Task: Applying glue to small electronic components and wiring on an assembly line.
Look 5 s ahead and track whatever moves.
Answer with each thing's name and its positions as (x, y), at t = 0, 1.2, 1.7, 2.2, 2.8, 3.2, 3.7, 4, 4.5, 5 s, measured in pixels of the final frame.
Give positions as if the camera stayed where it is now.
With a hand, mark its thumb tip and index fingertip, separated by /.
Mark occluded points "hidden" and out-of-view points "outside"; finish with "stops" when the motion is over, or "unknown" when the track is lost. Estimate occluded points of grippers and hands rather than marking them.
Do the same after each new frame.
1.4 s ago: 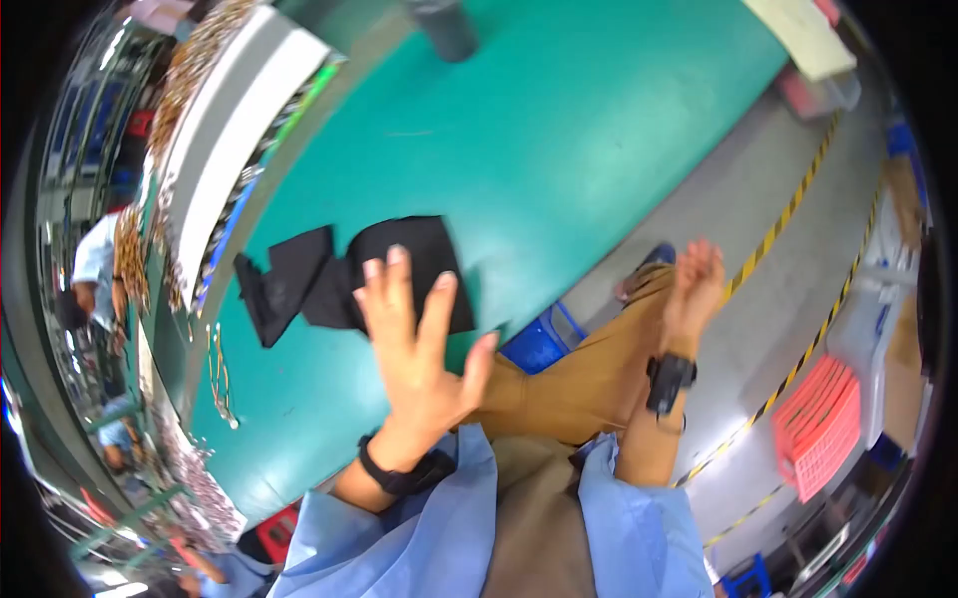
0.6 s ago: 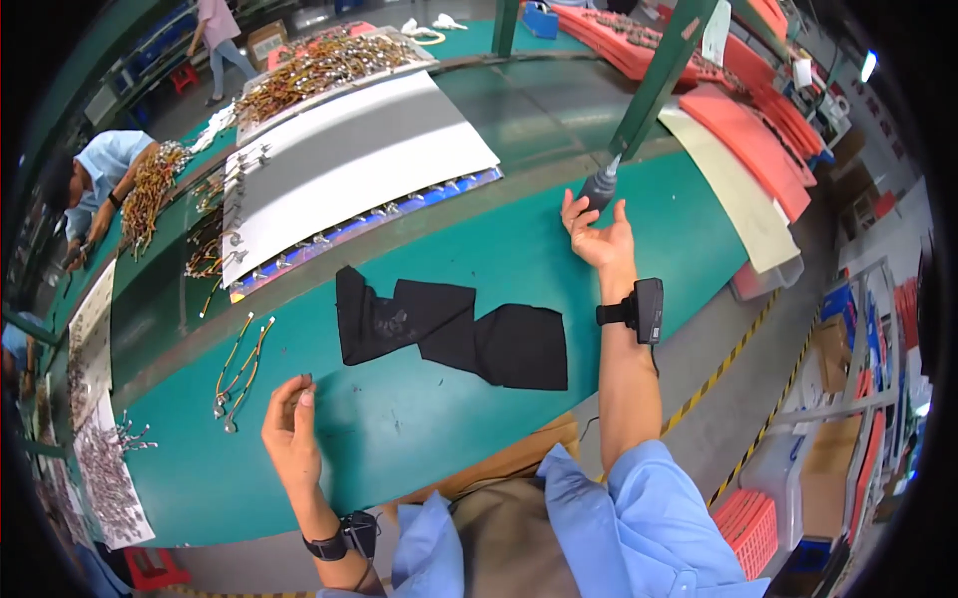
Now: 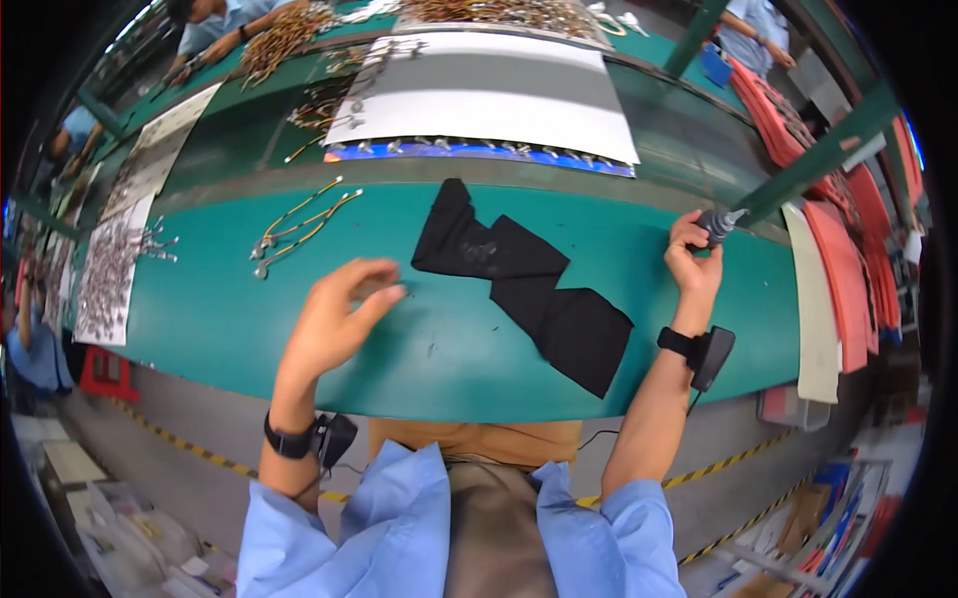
dark gray glue bottle: (714, 226) (609, 196) (573, 204) (567, 203) (605, 199) (636, 199) (630, 199) (627, 195) (622, 197) (625, 178)
black cloth: (524, 284) (523, 272) (527, 268) (524, 276) (528, 264) (509, 271) stops
potentiometer with colored wires: (301, 226) (301, 226) (301, 226) (301, 226) (301, 226) (301, 226) (301, 226) (301, 226) (265, 197) (491, 164)
left hand: (395, 290)/(391, 269) (471, 214)/(465, 216) (483, 211)/(495, 220) (488, 240)/(492, 248) (459, 242)/(445, 246) (356, 232)/(346, 220) (270, 232)/(267, 221) (253, 257)/(250, 243) (267, 221)/(260, 215) (483, 189)/(490, 184)
right hand: (717, 231)/(697, 212) (645, 186)/(602, 180) (602, 193)/(568, 186) (583, 198)/(562, 188) (637, 193)/(606, 186) (659, 197)/(621, 185) (651, 195)/(617, 184) (648, 195)/(614, 182) (646, 193)/(611, 183) (665, 174)/(624, 155)

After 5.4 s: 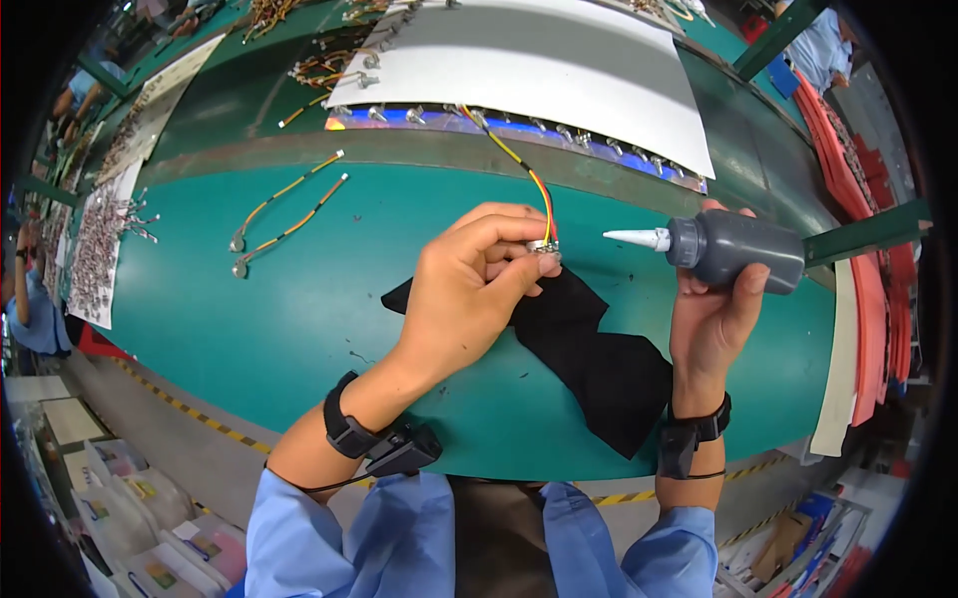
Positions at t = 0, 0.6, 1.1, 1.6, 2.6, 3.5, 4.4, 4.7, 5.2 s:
dark gray glue bottle: (728, 250) (716, 285) (712, 289) (713, 299) (712, 301) (712, 300) (718, 300) (711, 286) (692, 249)
potentiometer with colored wires: (527, 167) (519, 204) (519, 187) (519, 191) (520, 196) (518, 195) (533, 195) (545, 200) (555, 216)
left hand: (540, 259)/(547, 226) (540, 272)/(564, 233) (538, 272)/(543, 246) (539, 273)/(544, 247) (539, 273)/(546, 250) (540, 274)/(544, 250) (542, 274)/(542, 247) (538, 272)/(545, 246) (536, 278)/(538, 246)
right hand: (770, 269)/(736, 205) (728, 319)/(739, 227) (718, 330)/(735, 232) (711, 341)/(739, 239) (700, 346)/(748, 244) (699, 346)/(740, 243) (705, 342)/(739, 243) (713, 310)/(736, 233) (735, 245)/(688, 217)

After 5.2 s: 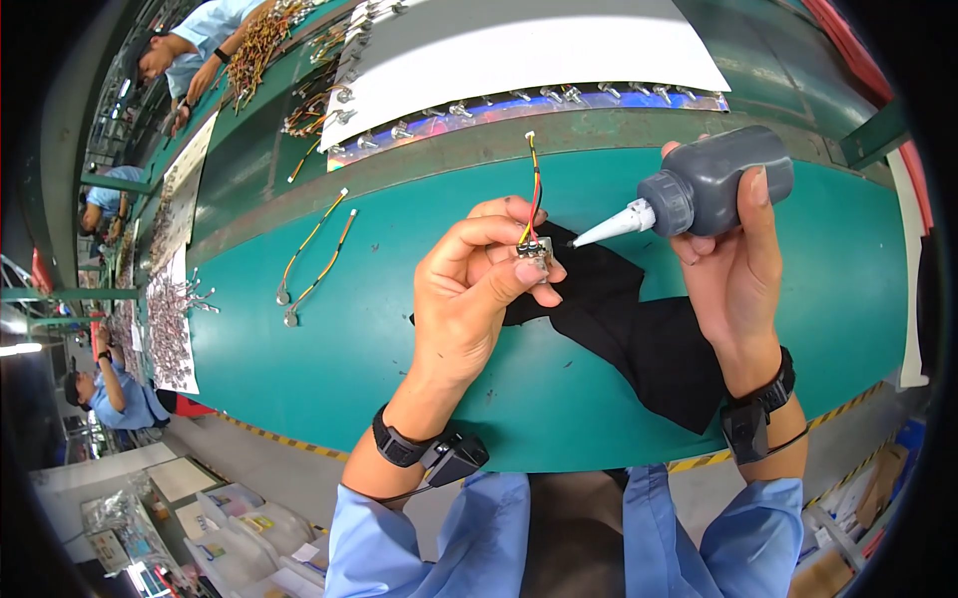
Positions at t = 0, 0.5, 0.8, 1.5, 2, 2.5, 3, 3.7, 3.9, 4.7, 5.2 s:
dark gray glue bottle: (711, 184) (719, 152) (751, 147) (747, 158) (749, 160) (747, 157) (739, 140) (728, 131) (718, 133) (744, 137) (730, 160)
potentiometer with colored wires: (537, 194) (481, 163) (295, 121) (341, 25) (351, 40) (380, 21) hidden hidden hidden hidden hidden
potentiometer with colored wires: (328, 268) (328, 268) (328, 268) (328, 268) (328, 268) (328, 268) (328, 268) (328, 272) (336, 291) (518, 129) (524, 189)
left hand: (534, 267)/(526, 234) (498, 242)/(485, 213) (314, 137)/(308, 131) (402, 16)/(394, 19) (408, 23)/(405, 27) (369, 9)/(360, 22) (295, 269)/(286, 260) (300, 316)/(292, 312) (288, 314)/(282, 311) (501, 220)/(496, 189) (537, 249)/(541, 217)
right hand: (758, 166)/(697, 146) (763, 135)/(713, 125) (780, 136)/(735, 125) (778, 145)/(725, 132) (781, 147)/(729, 132) (780, 144)/(727, 130) (768, 125)/(724, 119) (763, 116)/(723, 111) (754, 114)/(717, 118) (787, 122)/(729, 111) (783, 139)/(707, 121)

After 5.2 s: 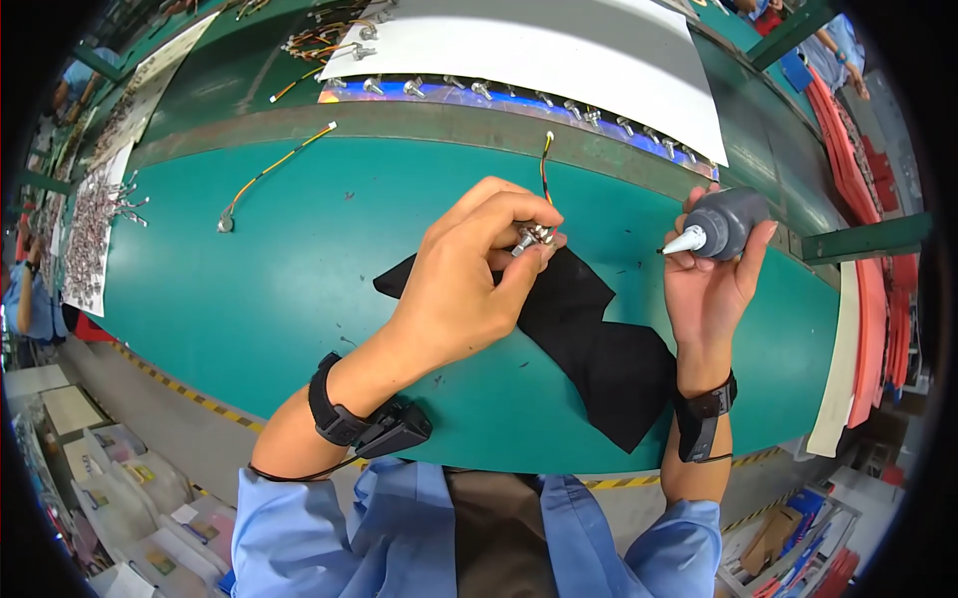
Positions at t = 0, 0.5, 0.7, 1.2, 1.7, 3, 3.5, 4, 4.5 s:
dark gray glue bottle: (723, 226) (736, 251) (735, 276) (729, 291) (725, 290) (724, 288) (725, 283) (726, 278) (697, 221)
potentiometer with colored wires: (545, 187) (580, 153) (555, 150) (495, 158) (493, 155) (488, 160) (498, 161) (506, 156) (515, 153)
left hand: (538, 247)/(555, 218) (546, 246)/(551, 211) (538, 257)/(544, 226) (549, 263)/(548, 240) (554, 268)/(551, 243) (551, 267)/(547, 243) (552, 263)/(543, 240) (549, 265)/(547, 236) (545, 253)/(544, 227)
right hand: (774, 226)/(714, 188) (783, 285)/(741, 205) (765, 315)/(751, 217) (736, 341)/(750, 229) (727, 340)/(748, 230) (724, 337)/(745, 228) unknown

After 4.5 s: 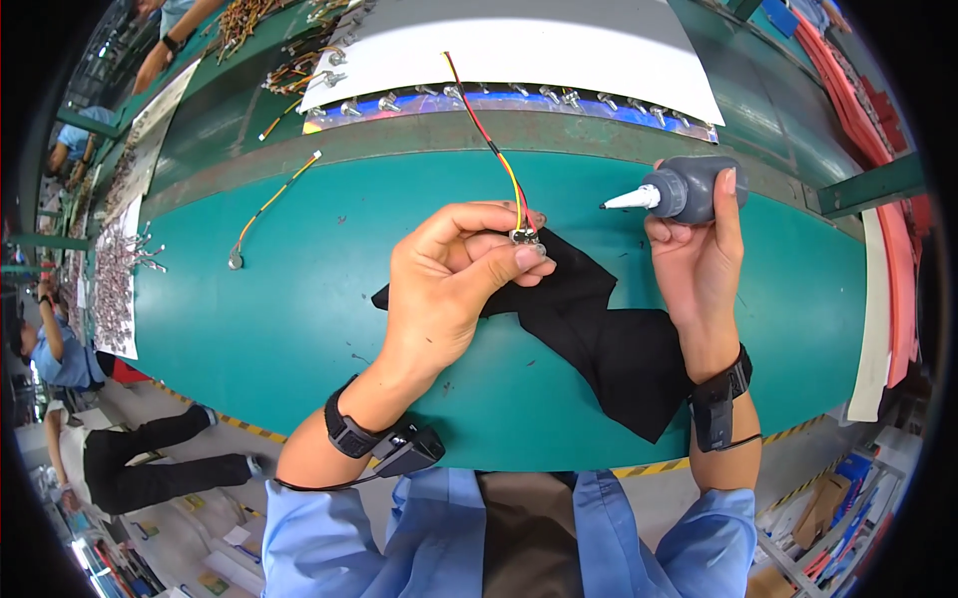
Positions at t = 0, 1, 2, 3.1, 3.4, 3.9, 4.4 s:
potentiometer with colored wires: (495, 151) (350, 19) (337, 21) (358, 18) (366, 20) (366, 16) hidden
left hand: (525, 251)/(520, 224) (364, 0)/(359, 3) (388, 11)/(383, 23) (337, 25)/(345, 22) (351, 21)/(356, 21) (361, 21)/(372, 22) (355, 15)/(367, 12)

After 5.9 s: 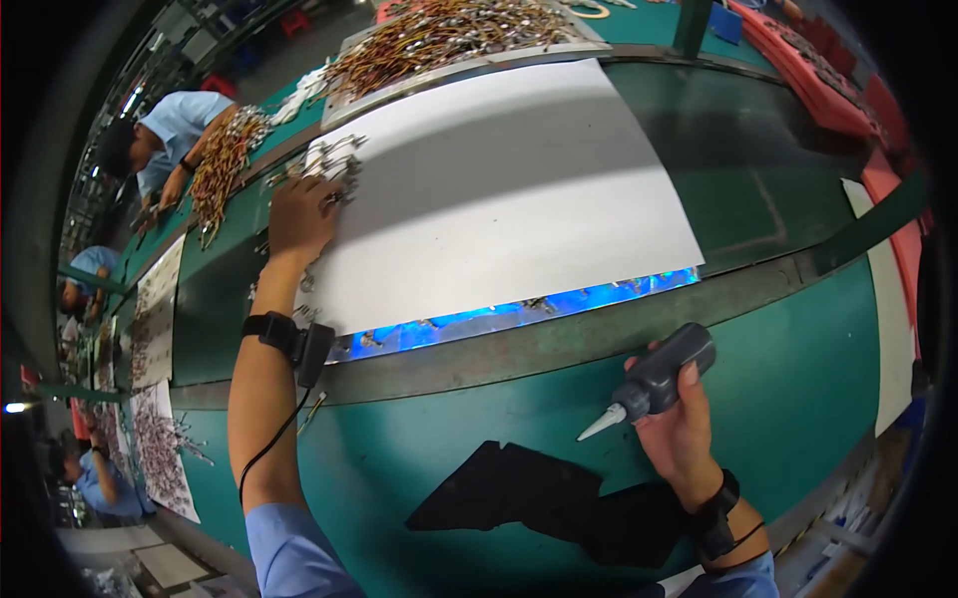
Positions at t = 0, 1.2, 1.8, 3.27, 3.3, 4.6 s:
dark gray glue bottle: (663, 372) (669, 370) (669, 364) (670, 366) (670, 365) (645, 360)
left hand: (329, 204)/(335, 193) (333, 192)/(338, 164) (237, 280)/(257, 267) (292, 228)/(289, 198) (292, 228)/(289, 198) (282, 455)/(267, 443)
right hand: (701, 361)/(658, 341) (709, 359)/(671, 334) (700, 344)/(662, 334) (709, 354)/(676, 329) (708, 354)/(675, 329) (683, 328)/(663, 336)

